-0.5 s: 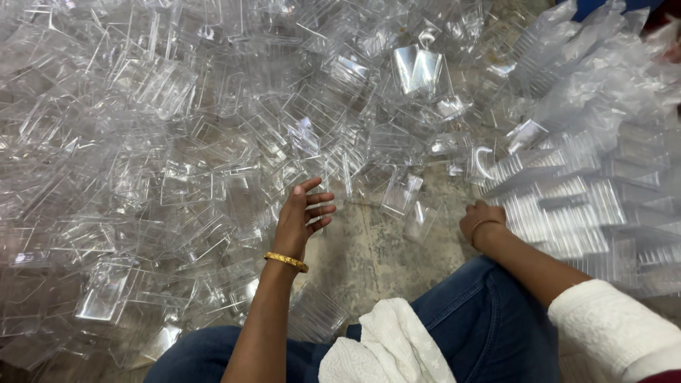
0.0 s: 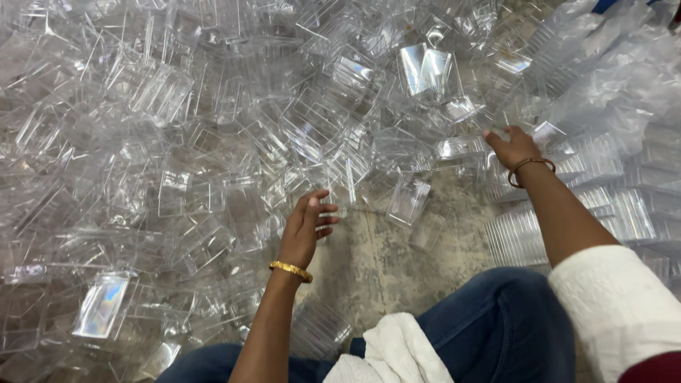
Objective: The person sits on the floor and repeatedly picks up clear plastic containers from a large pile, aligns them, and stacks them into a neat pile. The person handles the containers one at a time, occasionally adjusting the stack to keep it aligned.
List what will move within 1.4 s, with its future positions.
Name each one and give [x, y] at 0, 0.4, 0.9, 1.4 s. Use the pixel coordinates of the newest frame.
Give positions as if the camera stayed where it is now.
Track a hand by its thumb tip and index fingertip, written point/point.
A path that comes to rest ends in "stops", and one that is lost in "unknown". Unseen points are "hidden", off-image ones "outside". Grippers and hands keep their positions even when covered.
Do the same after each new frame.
clear plastic container: [473, 147] [423, 173] [410, 189] [410, 189]
clear plastic container: [537, 130] [537, 130] [500, 148] [450, 180]
left hand: [314, 198]/[327, 193] [320, 206]/[332, 201] [320, 209]/[333, 205] [341, 242]/[339, 231]
right hand: [476, 125]/[498, 123] [423, 180]/[434, 156] [499, 124]/[523, 123] [440, 172]/[446, 168]

